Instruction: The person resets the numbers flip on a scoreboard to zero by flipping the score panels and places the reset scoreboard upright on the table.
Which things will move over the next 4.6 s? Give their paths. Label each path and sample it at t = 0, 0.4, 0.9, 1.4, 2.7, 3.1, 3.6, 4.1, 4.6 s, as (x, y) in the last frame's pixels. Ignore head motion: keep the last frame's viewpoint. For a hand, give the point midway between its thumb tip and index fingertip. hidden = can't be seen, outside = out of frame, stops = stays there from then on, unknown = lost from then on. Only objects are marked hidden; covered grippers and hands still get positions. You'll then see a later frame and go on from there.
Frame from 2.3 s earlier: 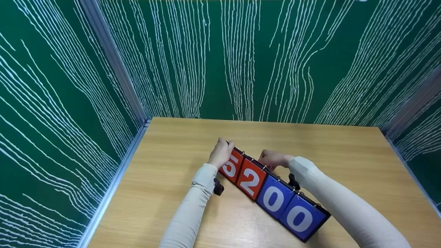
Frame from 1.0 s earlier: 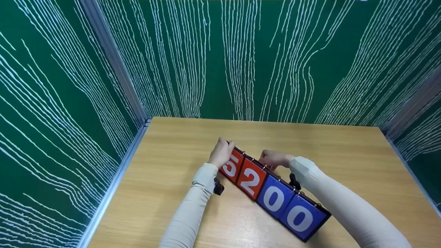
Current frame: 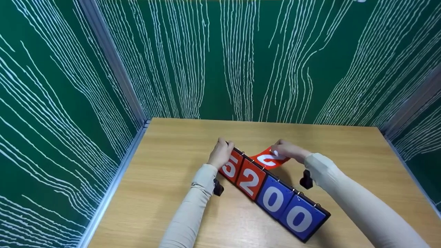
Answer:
right hand: (281, 147) (290, 139) (291, 132) (282, 132) (254, 170) (248, 181) (248, 190) (252, 193) (255, 193)

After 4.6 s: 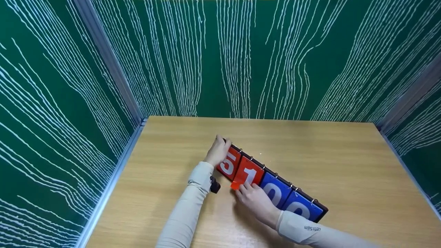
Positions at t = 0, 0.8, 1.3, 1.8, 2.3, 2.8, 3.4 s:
right hand: (253, 190) (254, 190) (253, 191) (252, 191) (245, 197) (250, 162) (262, 138)

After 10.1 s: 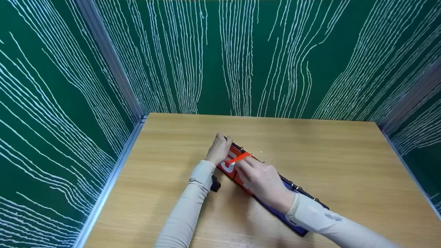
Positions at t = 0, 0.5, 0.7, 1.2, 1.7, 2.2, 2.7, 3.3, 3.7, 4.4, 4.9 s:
right hand: (246, 167) (242, 183) (244, 187) (249, 189) (249, 188) (252, 188) (253, 190) (253, 191) (254, 190) (250, 185) (249, 134)

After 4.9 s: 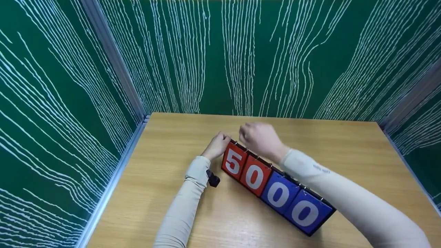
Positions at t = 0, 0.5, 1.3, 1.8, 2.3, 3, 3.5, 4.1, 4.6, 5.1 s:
right hand: (251, 134) (247, 134) (247, 152) (251, 153) (252, 157) (255, 158) (255, 155) (256, 152) (258, 145) (264, 129)

